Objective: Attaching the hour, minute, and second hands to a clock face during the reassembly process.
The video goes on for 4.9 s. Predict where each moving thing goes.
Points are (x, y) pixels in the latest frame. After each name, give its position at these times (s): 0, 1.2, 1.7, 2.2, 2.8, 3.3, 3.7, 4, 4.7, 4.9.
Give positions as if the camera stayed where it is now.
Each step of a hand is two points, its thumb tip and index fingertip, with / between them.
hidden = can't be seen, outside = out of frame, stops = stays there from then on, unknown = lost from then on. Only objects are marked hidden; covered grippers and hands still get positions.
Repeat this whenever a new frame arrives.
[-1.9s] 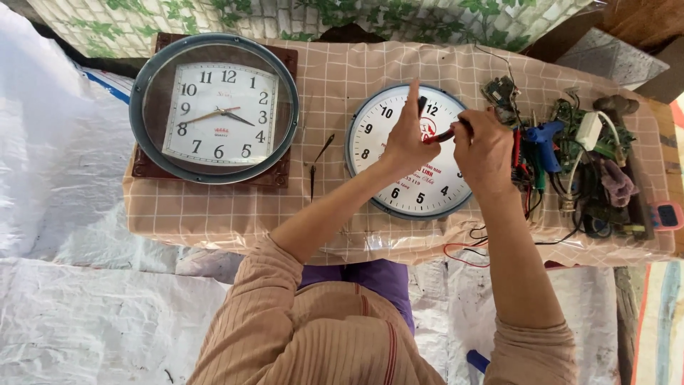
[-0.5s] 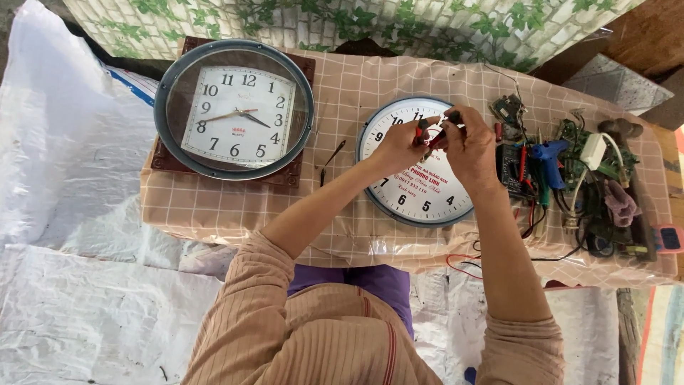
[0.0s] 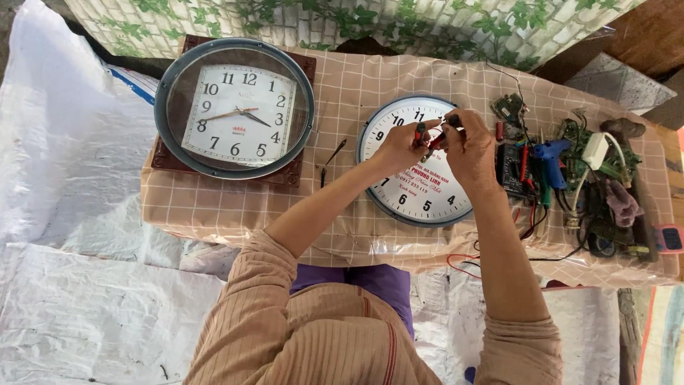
left hand: (424, 150)/(431, 138) (428, 154)/(444, 136) (429, 152)/(438, 134) (431, 141)/(440, 126) (445, 150)/(436, 115) (452, 152)/(444, 118) (443, 162)/(445, 127) (440, 167)/(444, 138) (441, 167)/(457, 121) (440, 166)/(457, 121)
right hand: (450, 123)/(449, 117) (447, 129)/(465, 106) (426, 128)/(452, 119) (427, 126)/(456, 127) (445, 126)/(467, 125) (441, 147)/(451, 114) (445, 159)/(426, 103) (442, 162)/(431, 109) (438, 161)/(449, 107) (435, 159)/(453, 106)

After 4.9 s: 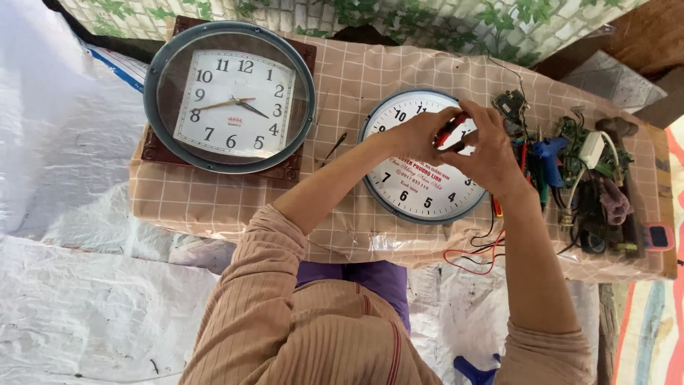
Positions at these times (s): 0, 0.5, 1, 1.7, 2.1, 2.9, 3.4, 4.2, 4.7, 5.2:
left hand: (444, 163)/(463, 118) (429, 163)/(455, 113) (443, 153)/(473, 132) (447, 144)/(460, 109) (452, 146)/(441, 108) (452, 151)/(446, 121) (446, 162)/(447, 135) (458, 149)/(478, 115) (459, 142)/(479, 125) (461, 153)/(453, 100)
right hand: (440, 156)/(462, 102) (437, 148)/(461, 104) (439, 150)/(472, 111) (436, 127)/(471, 125) (433, 124)/(473, 125) (450, 150)/(450, 98) (455, 158)/(441, 110) (441, 136)/(478, 125) (445, 128)/(468, 116) (443, 120)/(464, 131)

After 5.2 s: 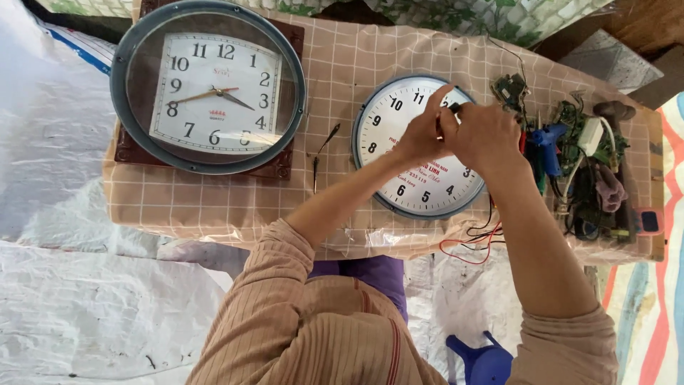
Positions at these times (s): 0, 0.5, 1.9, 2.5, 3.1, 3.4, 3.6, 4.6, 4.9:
red and black pliers: (447, 120) (445, 136) (449, 142) (448, 140) (455, 139) (455, 136) (449, 123) (357, 160) (363, 154)
left hand: (459, 146)/(452, 89) (455, 152)/(449, 121) (440, 166)/(468, 134) (444, 165)/(466, 126) (440, 163)/(476, 137) (444, 160)/(479, 126) (446, 144)/(463, 113) (361, 161)/(365, 128) (368, 160)/(375, 128)
right hand: (441, 112)/(462, 122) (471, 143)/(441, 90) (451, 159)/(475, 131) (447, 157)/(471, 120) (447, 151)/(482, 131) (443, 149)/(470, 118) (434, 135)/(447, 109) (420, 149)/(424, 148) (419, 148)/(426, 140)

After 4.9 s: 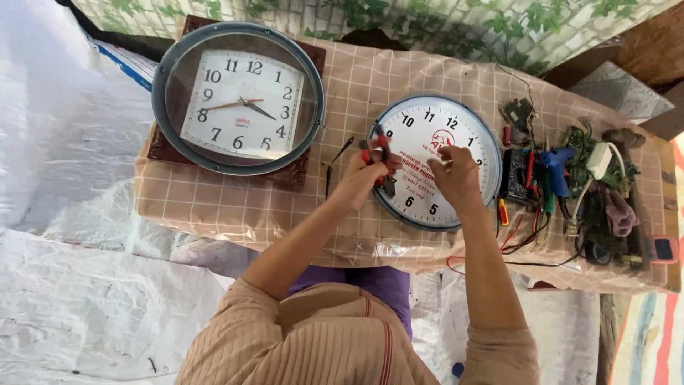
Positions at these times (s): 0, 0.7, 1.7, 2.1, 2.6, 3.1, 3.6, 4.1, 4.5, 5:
red and black pliers: (379, 164) (449, 150) (450, 148) (451, 148) (452, 147) (450, 150) (448, 150) (451, 152) stops
left hand: (384, 170)/(392, 140) (448, 155)/(456, 144) (439, 157)/(450, 147) (441, 156)/(455, 139) (449, 158)/(468, 138) (450, 155)/(469, 134) (450, 152)/(463, 146) (457, 159)/(469, 143) (460, 175)/(444, 128) (457, 163)/(445, 138)
right hand: (433, 161)/(440, 154) (483, 136)/(489, 139) (475, 138)/(478, 141) (479, 141)/(481, 148) (479, 139)/(484, 146) (478, 144)/(483, 151) (441, 135)/(453, 113) (445, 138)/(446, 119) (437, 138)/(440, 123) (443, 131)/(447, 124)

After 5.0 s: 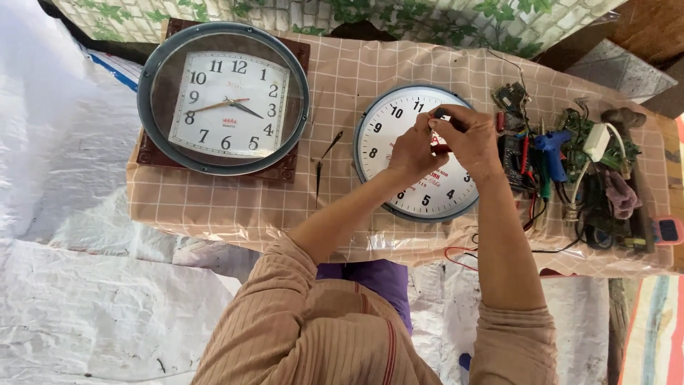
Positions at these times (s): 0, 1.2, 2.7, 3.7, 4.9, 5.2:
red and black pliers: (438, 142) (436, 147) (547, 248) (551, 221) (548, 227) (548, 227)
left hand: (445, 151)/(431, 127) (435, 143)/(438, 142) (366, 167)/(364, 144) (345, 163)/(343, 141) (325, 149)/(323, 151) (336, 144)/(331, 141)
right hand: (426, 119)/(430, 111) (445, 120)/(446, 114) (521, 265)/(545, 255) (537, 234)/(567, 225) (424, 222)/(421, 217) (421, 222)/(418, 217)

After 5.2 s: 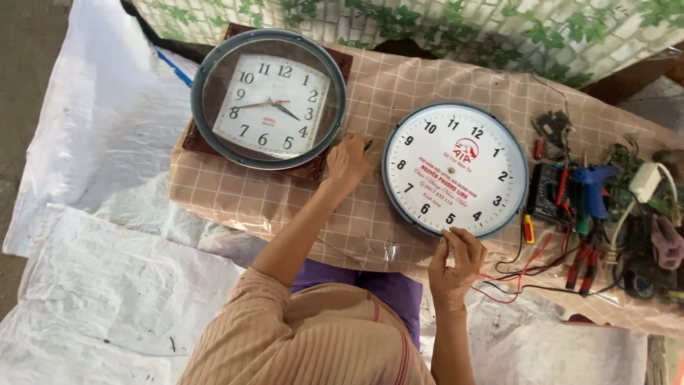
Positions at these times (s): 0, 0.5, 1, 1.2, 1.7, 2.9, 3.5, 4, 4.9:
short black hour hand: (368, 147) (369, 143) (371, 140) (372, 139) (425, 184) (460, 179) (453, 180) (452, 175) (450, 174)
left hand: (369, 151)/(364, 148) (376, 149)/(370, 146) (360, 150)/(362, 151) (362, 149)/(363, 146) (425, 183)/(423, 178) (392, 171)/(399, 147) (384, 172)/(389, 149) (386, 172)/(388, 150) (422, 179)/(439, 171)
right hand: (445, 237)/(442, 232) (439, 238)/(435, 233) (439, 242)/(436, 237) (443, 243)/(441, 237) (423, 202)/(435, 191) (465, 185)/(462, 177) (457, 186)/(453, 179) (458, 184)/(458, 176) (452, 177)/(450, 172)

